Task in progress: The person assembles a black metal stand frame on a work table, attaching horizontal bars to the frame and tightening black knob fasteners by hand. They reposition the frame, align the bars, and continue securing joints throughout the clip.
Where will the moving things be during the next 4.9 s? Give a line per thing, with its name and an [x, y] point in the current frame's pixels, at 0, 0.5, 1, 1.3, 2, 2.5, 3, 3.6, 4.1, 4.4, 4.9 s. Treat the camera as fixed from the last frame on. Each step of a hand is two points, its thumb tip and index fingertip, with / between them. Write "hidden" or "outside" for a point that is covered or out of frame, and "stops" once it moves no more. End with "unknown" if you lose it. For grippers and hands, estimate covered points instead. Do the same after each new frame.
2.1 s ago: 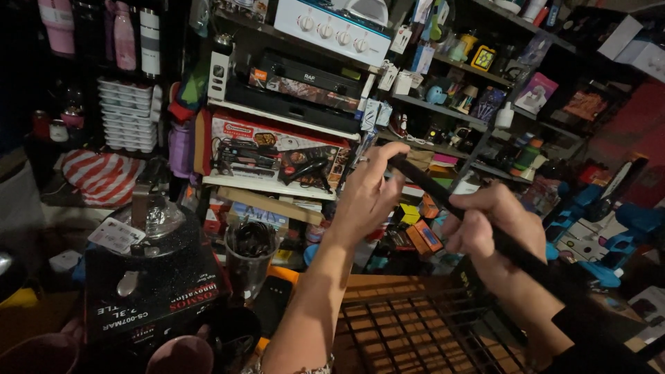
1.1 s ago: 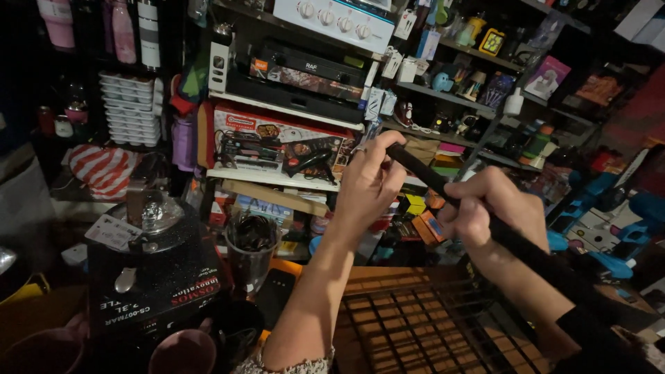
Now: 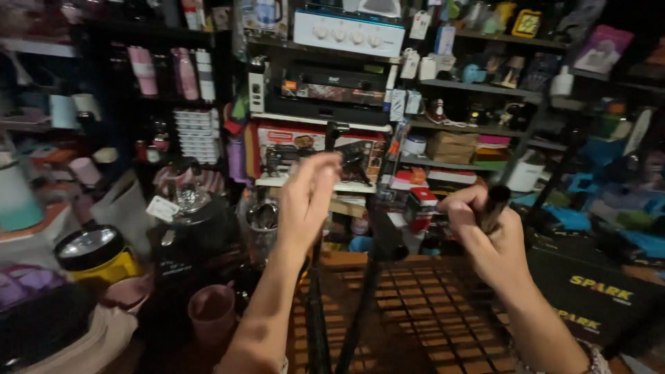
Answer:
black metal tube: [490, 213] [442, 208] [400, 222] [390, 207] [381, 201] [451, 246] outside [655, 365] [652, 265] [621, 164] outside
black metal stand frame with wire shelf: [405, 320] [429, 326] [434, 322] [421, 318] [421, 315] [407, 330] [411, 323] [411, 323] [411, 323] [411, 323] [430, 295]
left hand: [332, 172]/[340, 159] [388, 282]/[395, 233] [394, 260]/[381, 215] [391, 263]/[384, 211] [405, 264]/[401, 213] [382, 320]/[347, 294] [371, 344]/[373, 334] outside/[525, 333] [637, 254]/[652, 247] [635, 171]/[642, 152] [655, 176]/outside
right hand: [455, 207]/[440, 211] [454, 226]/[432, 216] [409, 234]/[400, 215] [389, 219]/[385, 197] [373, 210]/[378, 188] [431, 256]/[443, 234] outside outside/[651, 355] outside outside [609, 171]/[617, 155]

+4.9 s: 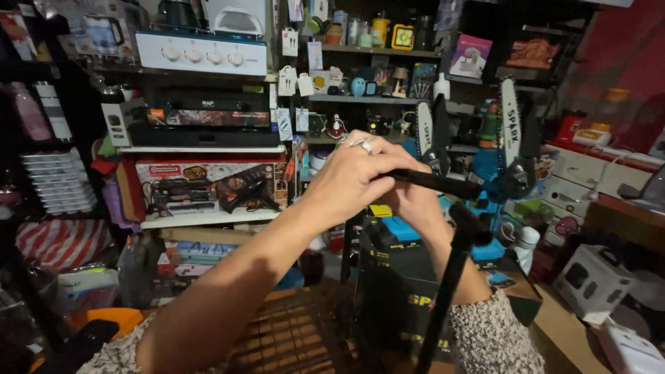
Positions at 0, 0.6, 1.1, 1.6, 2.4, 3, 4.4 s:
black metal tube: [416, 178] [413, 190] [406, 181] [415, 168] [412, 176] [391, 162] [399, 166]
black metal stand frame with wire shelf: [265, 343] [269, 347] [262, 348] [260, 355] [262, 357] [260, 353] [259, 364]
left hand: [395, 182]/[417, 168] [351, 111]/[353, 122] [348, 127]/[366, 128] [345, 126]/[360, 124] [347, 127]/[362, 127] [349, 126]/[360, 131] [344, 128]/[360, 131]
right hand: [362, 180]/[368, 159] [389, 171]/[388, 161] [384, 162]/[380, 163] [386, 148]/[382, 150] [393, 154]/[389, 155] [404, 176]/[395, 149] [406, 176]/[395, 157]

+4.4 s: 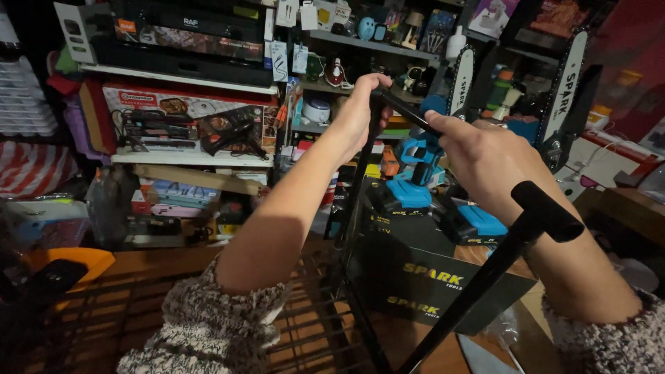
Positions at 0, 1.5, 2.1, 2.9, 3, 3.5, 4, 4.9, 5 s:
black metal tube: [442, 132] [448, 131] [435, 149] [448, 143] [451, 139] [472, 141] [594, 221] [379, 176] [378, 179]
black metal stand frame with wire shelf: [249, 322] [258, 322] [257, 321] [258, 324] [257, 324] [259, 322] [262, 309] [262, 297] [259, 300]
left hand: [373, 78]/[391, 85] [398, 96]/[380, 84] [376, 79]/[397, 106] [387, 90]/[393, 124] [386, 89]/[392, 125] [381, 90]/[393, 119] [387, 103]/[402, 90] [385, 91]/[392, 95] [391, 100]/[395, 94]
right hand: [449, 145]/[438, 120] [440, 150]/[435, 133] [443, 173]/[436, 132] [464, 169]/[447, 125] [472, 167]/[446, 121] [482, 163]/[477, 127] [552, 216]/[530, 203] [364, 170]/[356, 186] [363, 169]/[351, 184]

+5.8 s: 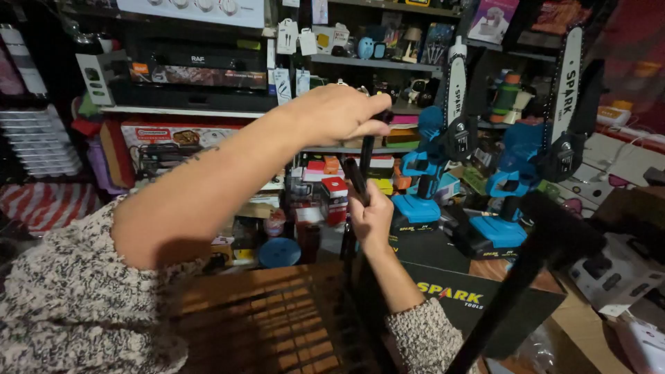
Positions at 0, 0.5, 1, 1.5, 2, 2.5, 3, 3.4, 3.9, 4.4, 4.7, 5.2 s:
black metal tube: [361, 187] [356, 185] [434, 152] [435, 145] [436, 141] [440, 145] [432, 157] [435, 155] [431, 146] [434, 147] [430, 156] [429, 147]
black metal stand frame with wire shelf: [255, 327] [249, 328] [256, 344] [260, 345] [258, 345] [256, 345] [256, 347] [257, 344] [255, 345] stops
left hand: [387, 131]/[381, 111] [370, 131]/[376, 113] [368, 133]/[371, 120] [364, 135]/[373, 112] [364, 140]/[374, 116] [361, 139]/[374, 115] [359, 142]/[378, 110] [359, 142]/[374, 113] [358, 139]/[369, 113] [358, 139]/[369, 113] [359, 142]/[367, 115] [355, 136]/[364, 112]
right hand: [345, 187]/[354, 201] [342, 191]/[351, 192] [448, 167]/[450, 140] [476, 160]/[448, 124] [480, 151]/[454, 113] [454, 159]/[452, 143] [448, 160]/[434, 166] [442, 163]/[439, 152] [458, 157]/[445, 119] [443, 158]/[458, 150] [438, 159]/[447, 190] [439, 159]/[445, 139]

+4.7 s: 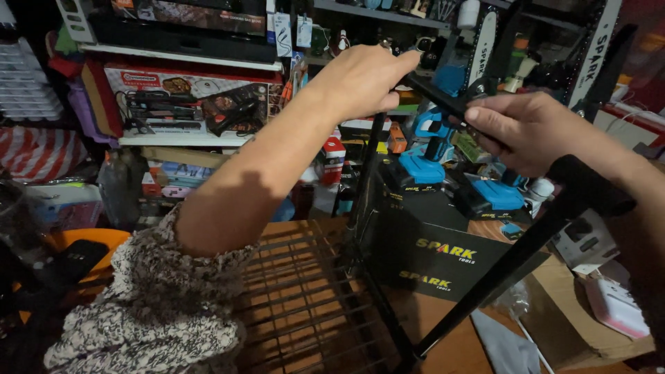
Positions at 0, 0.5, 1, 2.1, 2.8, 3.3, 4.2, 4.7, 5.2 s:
black metal tube: [462, 112] [466, 102] [466, 103] [466, 103] [474, 90] [470, 99] [477, 98] [529, 113] [499, 99]
black metal stand frame with wire shelf: [270, 296] [268, 293] [268, 296] [271, 297] [270, 300] [270, 297] [275, 300] [290, 300] [312, 307]
left hand: [384, 95]/[397, 65] [381, 88]/[394, 62] [381, 90]/[393, 64] [384, 88]/[395, 63] [382, 87]/[390, 67] [383, 87]/[393, 64] [395, 82]/[407, 57] [431, 86]/[442, 64] [568, 141]/[558, 115]
right hand: [472, 116]/[476, 149] [475, 115]/[484, 94] [471, 115]/[486, 110] [478, 108]/[478, 104] [480, 100]/[501, 85] [478, 110]/[480, 97] [477, 101]/[477, 97] [641, 71]/[590, 70] [523, 235]/[651, 203]

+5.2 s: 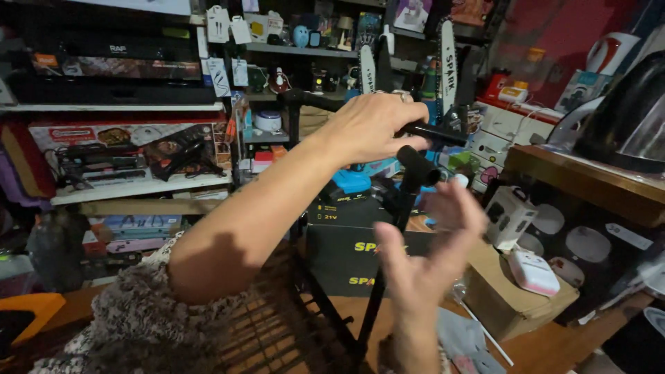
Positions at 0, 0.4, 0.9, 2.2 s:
black metal tube: [369, 116] [370, 117] [350, 117] [350, 112]
left hand: [424, 143]/[415, 124] [425, 148]/[405, 131] [396, 147]/[393, 139] [396, 149]/[395, 128]
right hand: [380, 221]/[455, 182] [404, 203]/[436, 165] [421, 207]/[443, 166] [418, 215]/[444, 176]

